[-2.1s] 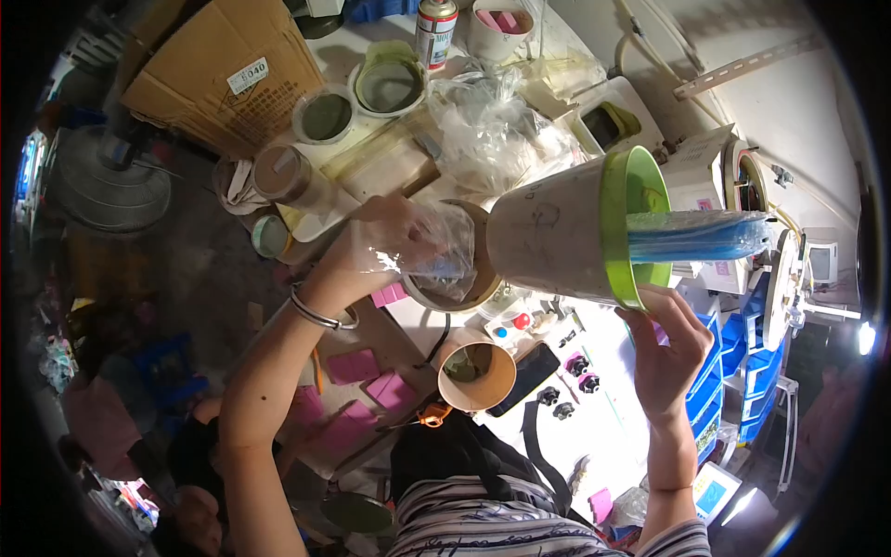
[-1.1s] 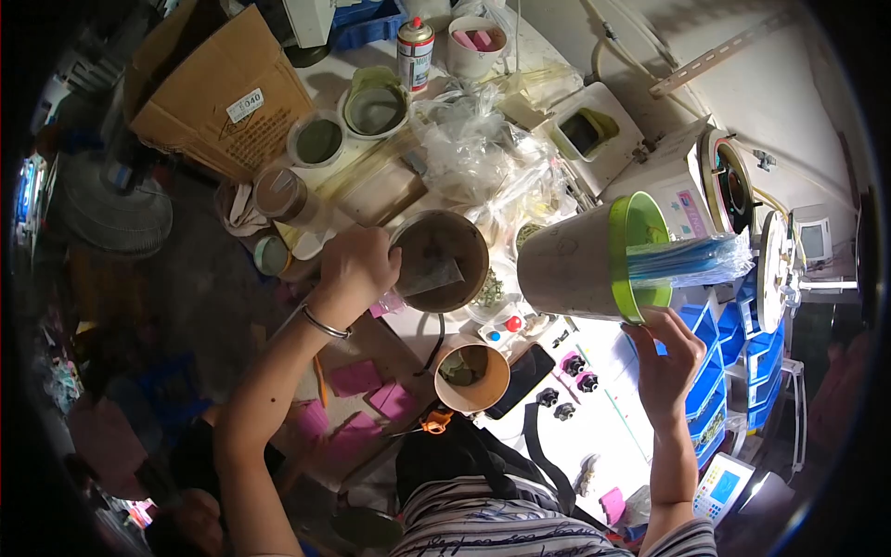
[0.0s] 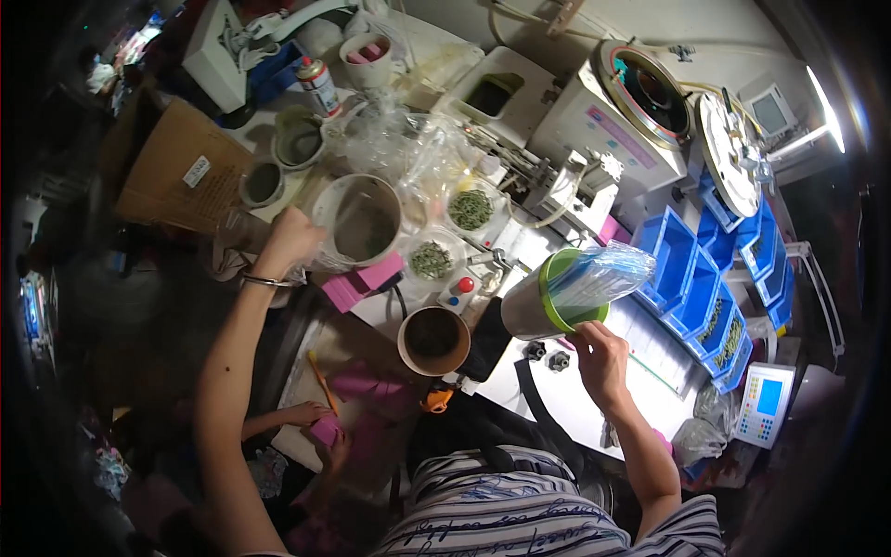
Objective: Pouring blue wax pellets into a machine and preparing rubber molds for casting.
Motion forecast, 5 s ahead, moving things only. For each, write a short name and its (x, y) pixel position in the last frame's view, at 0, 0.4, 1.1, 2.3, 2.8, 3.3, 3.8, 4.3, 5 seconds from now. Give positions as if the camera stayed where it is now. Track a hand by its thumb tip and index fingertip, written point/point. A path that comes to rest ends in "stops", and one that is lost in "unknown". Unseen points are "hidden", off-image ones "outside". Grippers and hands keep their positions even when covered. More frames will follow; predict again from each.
green-rimmed stacked cups holding blue bags: (564, 292) (535, 247) (345, 186) (359, 209) stops
small clear plastic bag: (323, 245) (308, 262) (158, 312) (293, 404) (503, 437) (483, 436) (470, 435) (454, 446) (493, 427)
white marked cup for wax scraps: (358, 220) (352, 228) (186, 224) (377, 349) (636, 446) (612, 453) (594, 457) (546, 471) (577, 441)
left hand: (323, 228)/(311, 240) (317, 236)/(306, 255) (163, 270)/(167, 274) (316, 363)/(316, 380) (523, 431)/(514, 439) (496, 382)/(506, 374) (474, 409)/(475, 412) (465, 421)/(463, 422) (496, 414)/(491, 417)
right hand: (574, 334)/(577, 331) (549, 299)/(551, 296) (390, 240)/(383, 233) (459, 318)/(436, 283) (643, 476)/(645, 474) (598, 508)/(601, 502) (596, 474)/(605, 467) (566, 445)/(563, 461) (619, 415)/(615, 428)

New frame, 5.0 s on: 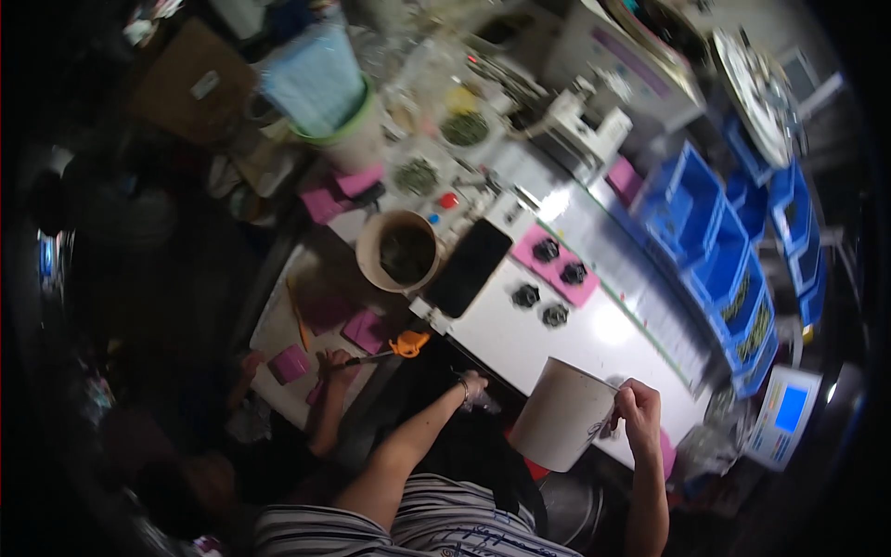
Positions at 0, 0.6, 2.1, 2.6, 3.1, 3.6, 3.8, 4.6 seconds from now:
green-rimmed stacked cups holding blue bags: (331, 109) (345, 113) (239, 172) (201, 151) (209, 130) stops
small clear plastic bag: (480, 395) (304, 165) hidden hidden hidden (258, 139) (243, 179) hidden
white marked cup for wax scraps: (564, 414) (430, 164) hidden hidden hidden hidden hidden hidden
left hand: (486, 382)/(481, 385) (334, 160)/(334, 148) (259, 233)/(250, 235) (210, 175)/(211, 180) (201, 160)/(192, 154) (234, 152)/(232, 136) (228, 184)/(227, 164) (220, 136)/(219, 139)
right hand: (621, 386)/(614, 404) (446, 195)/(476, 186) (410, 120)/(404, 103) (397, 134)/(389, 120) (408, 152)/(403, 134) (267, 183)/(264, 184) (255, 195)/(257, 196) (516, 217)/(508, 200)

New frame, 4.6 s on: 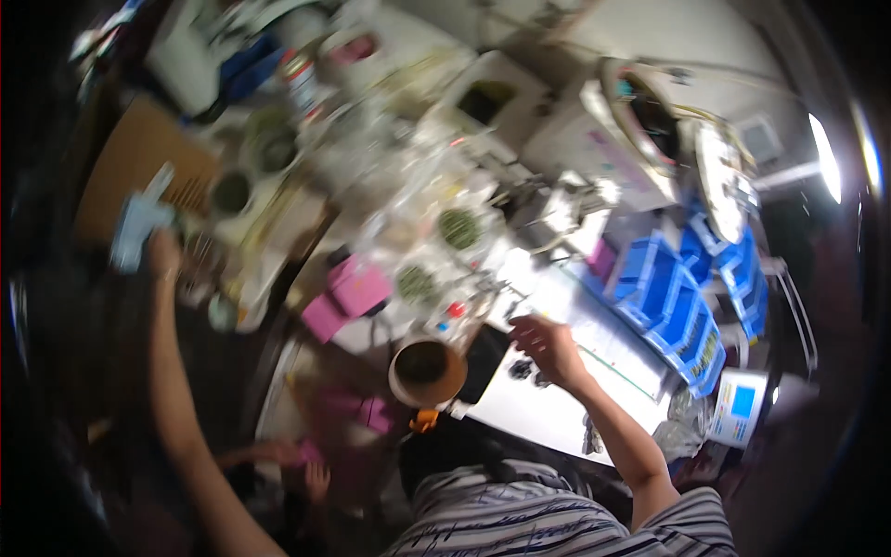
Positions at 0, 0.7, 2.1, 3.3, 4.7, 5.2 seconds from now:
crumpled white tissue: hidden hidden (655, 166) (663, 170) (645, 70) (611, 126)
left hand: (177, 234)/(176, 236) (134, 237)/(124, 227) (647, 169)/(654, 167) (655, 186)/(663, 179) (633, 65)/(637, 69) (668, 116)/(667, 116)
right hand: (522, 341)/(513, 325) (593, 321)/(588, 312) (624, 326)/(616, 324) (604, 326)/(597, 324) (624, 322)/(616, 321) (644, 338)/(635, 336)

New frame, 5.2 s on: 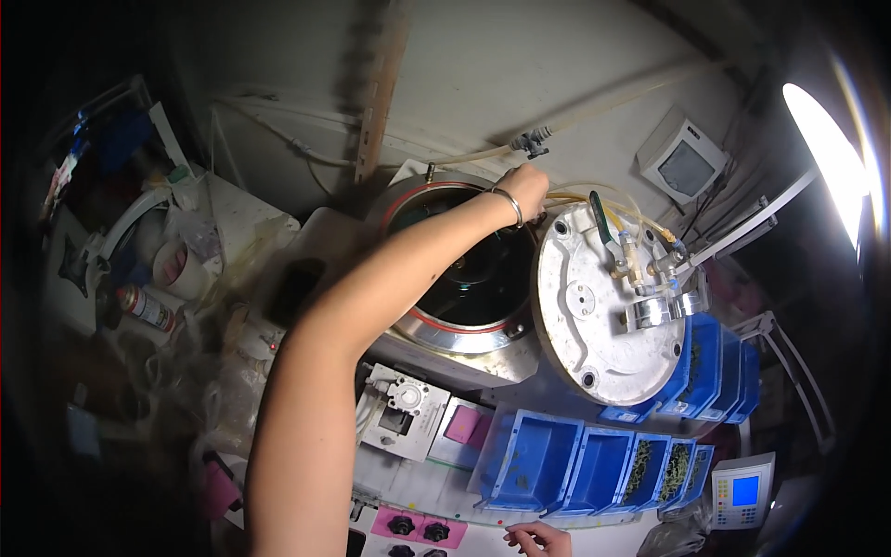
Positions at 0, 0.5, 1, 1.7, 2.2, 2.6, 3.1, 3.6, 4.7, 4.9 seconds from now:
crumpled white tissue: (384, 292) (312, 442) hidden hidden hidden hidden hidden hidden hidden hidden
round metal lid with gauges: (613, 302) (613, 302) (613, 302) (613, 294) (469, 250) (462, 255) stops
black star knob: (436, 531) (436, 531) (436, 531) (436, 531) (436, 531) (436, 531) (436, 531) (434, 525) (523, 311) (515, 303)
black star knob: (401, 525) (401, 525) (401, 525) (401, 525) (401, 525) (401, 525) (401, 525) (408, 517) (444, 505) (449, 504)
left hand: (532, 202)/(531, 201) (306, 434)/(309, 438) (325, 497)/(323, 496) (648, 232)/(648, 249) (480, 145)/(467, 188) (460, 160)/(455, 197) (429, 465)/(435, 455) (406, 525)/(409, 509) (453, 517)/(453, 489) (456, 514)/(456, 487)
right hand: (520, 534)/(511, 530) outside/(512, 555) (571, 510)/(565, 507) (665, 232)/(660, 234) (539, 203)/(538, 200) (518, 213)/(521, 212) (466, 511)/(465, 497) (433, 532)/(433, 512) (520, 332)/(547, 307) (526, 318)/(542, 306)

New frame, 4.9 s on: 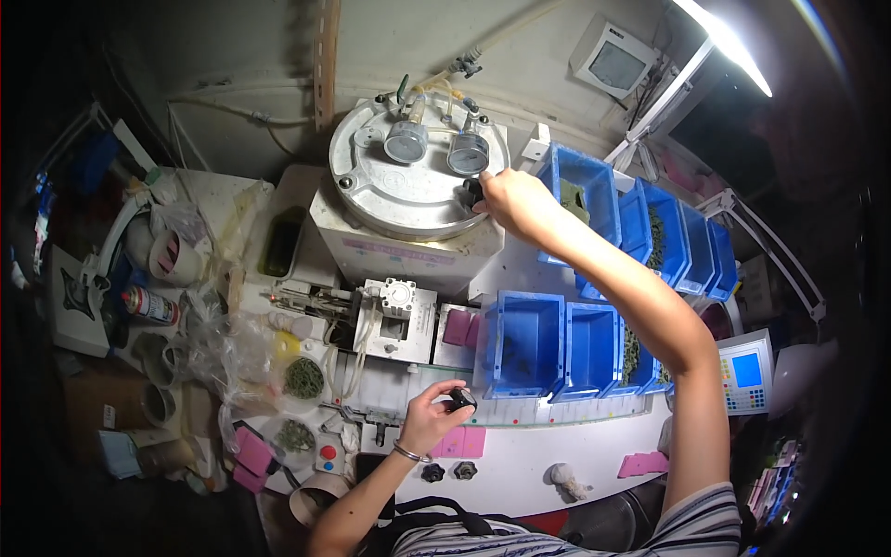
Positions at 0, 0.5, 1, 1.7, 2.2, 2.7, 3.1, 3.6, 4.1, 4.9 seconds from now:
black star knob: (459, 400) (450, 395) (450, 390) (441, 384) (433, 382) (419, 372) (342, 222) (350, 168) (339, 169) (350, 171)
left hand: (468, 410)/(463, 384) (459, 406)/(454, 381) (459, 401)/(454, 375) (449, 393)/(445, 368) (438, 390)/(433, 365) (425, 381)/(420, 355) (351, 237)/(340, 205) (350, 180)/(346, 149) (338, 185)/(335, 155) (342, 185)/(354, 156)
right hand: (485, 208)/(498, 196) (492, 215)/(480, 180) (483, 213)/(480, 194) (474, 190)/(506, 181) (477, 205)/(506, 197) (478, 202)/(497, 191) (482, 219)/(489, 190) (476, 212)/(482, 181) (464, 205)/(483, 177) (467, 221)/(478, 200)

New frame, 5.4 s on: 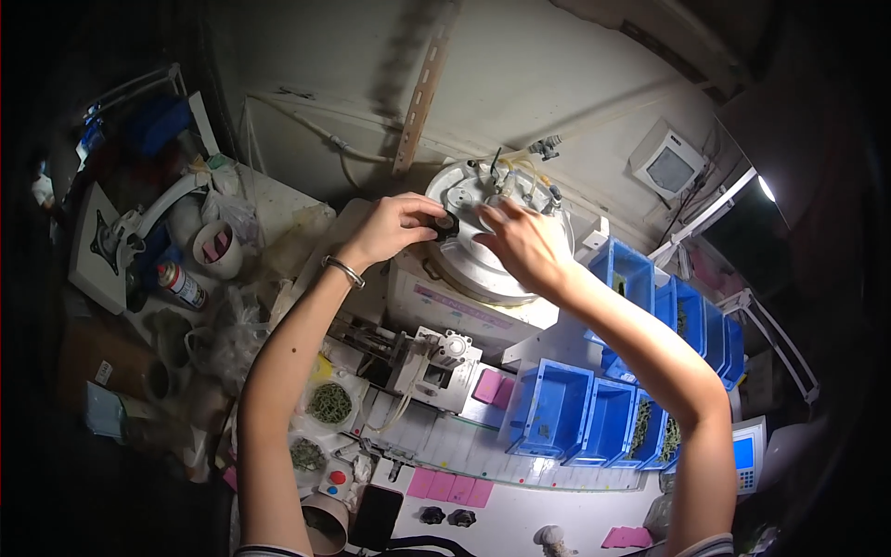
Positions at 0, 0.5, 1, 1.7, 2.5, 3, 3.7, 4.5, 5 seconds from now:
black star knob: (444, 226) (452, 226) (449, 239) (448, 216) (495, 220) (473, 219) (443, 217) (435, 223) (430, 226)
left hand: (433, 235)/(444, 213) (439, 236)/(438, 219) (393, 269)/(397, 261) (400, 522)/(361, 490) (390, 518)/(353, 492) (398, 528)/(370, 504) (397, 517)/(374, 494) (395, 529)/(383, 513) (444, 527)/(442, 521)
right hand: (480, 245)/(486, 223) (447, 242)/(446, 220) (454, 254)/(435, 222) (462, 217)/(461, 206) (459, 220)/(450, 201) (451, 185)/(484, 180) (444, 214)/(463, 201) (432, 237)/(428, 192) (431, 237)/(435, 210)

